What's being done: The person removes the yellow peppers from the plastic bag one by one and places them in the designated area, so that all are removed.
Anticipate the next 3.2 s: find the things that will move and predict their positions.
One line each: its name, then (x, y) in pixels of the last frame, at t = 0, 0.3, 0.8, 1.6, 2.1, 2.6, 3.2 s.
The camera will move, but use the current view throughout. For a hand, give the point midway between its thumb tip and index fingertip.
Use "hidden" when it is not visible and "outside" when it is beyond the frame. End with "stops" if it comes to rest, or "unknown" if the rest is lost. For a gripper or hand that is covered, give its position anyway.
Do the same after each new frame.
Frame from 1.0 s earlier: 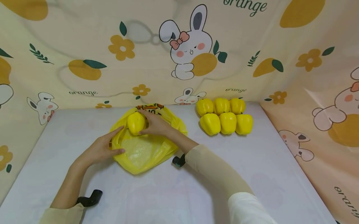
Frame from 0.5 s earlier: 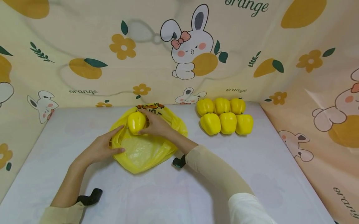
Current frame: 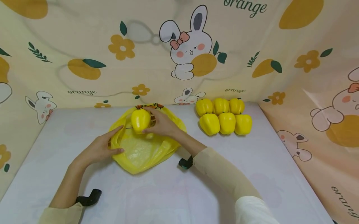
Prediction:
yellow bell pepper: (141, 121) (149, 118) (159, 118) (179, 126) (190, 134) (203, 140) (214, 146)
right hand: (146, 120) (155, 118) (165, 118) (185, 125) (198, 133) (210, 139) (221, 146)

